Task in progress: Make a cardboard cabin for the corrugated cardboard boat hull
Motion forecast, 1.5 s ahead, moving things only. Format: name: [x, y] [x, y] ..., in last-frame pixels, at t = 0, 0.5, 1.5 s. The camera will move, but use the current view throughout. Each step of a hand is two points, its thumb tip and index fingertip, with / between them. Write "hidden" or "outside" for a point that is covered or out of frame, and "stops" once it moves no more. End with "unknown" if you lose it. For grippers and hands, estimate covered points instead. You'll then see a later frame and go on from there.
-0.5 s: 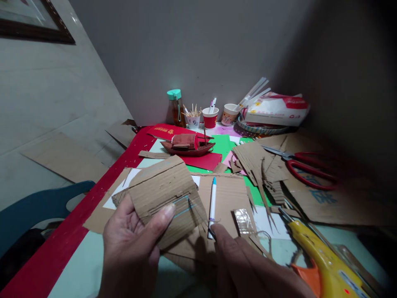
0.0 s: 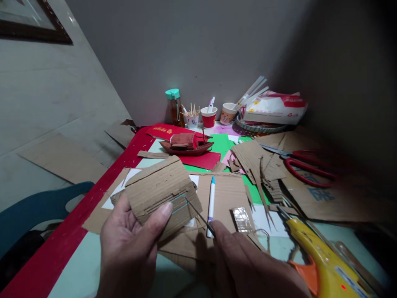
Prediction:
left hand: [175, 194]/[153, 176] [179, 196]/[155, 173] [179, 200]/[165, 186]

